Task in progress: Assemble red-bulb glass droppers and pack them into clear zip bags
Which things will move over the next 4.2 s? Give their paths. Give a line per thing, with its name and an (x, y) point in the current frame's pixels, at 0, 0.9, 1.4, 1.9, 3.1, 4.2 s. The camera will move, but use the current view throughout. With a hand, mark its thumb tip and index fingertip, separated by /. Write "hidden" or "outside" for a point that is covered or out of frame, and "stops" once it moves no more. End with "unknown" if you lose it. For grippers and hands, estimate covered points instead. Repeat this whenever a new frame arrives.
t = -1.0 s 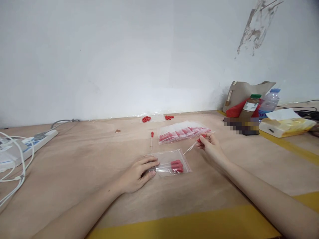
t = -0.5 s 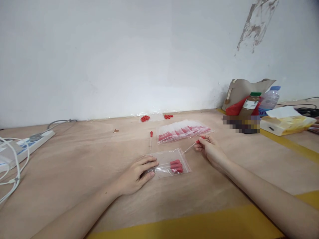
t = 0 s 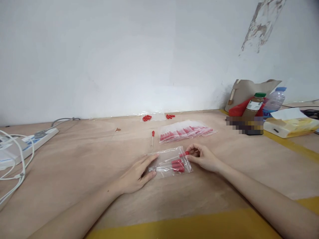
red-bulb glass dropper: (176, 157) (167, 161) (167, 161) hidden hidden hidden
red-bulb glass dropper: (153, 138) (153, 138) (153, 138) hidden (178, 151) (170, 155)
left hand: (155, 172)/(160, 156) (155, 172)/(160, 157) (154, 173)/(162, 162) (154, 173)/(161, 163) (154, 173)/(160, 157) (155, 172)/(160, 158)
right hand: (186, 157)/(188, 153) (184, 154)/(182, 157) (179, 138)/(177, 139) unknown

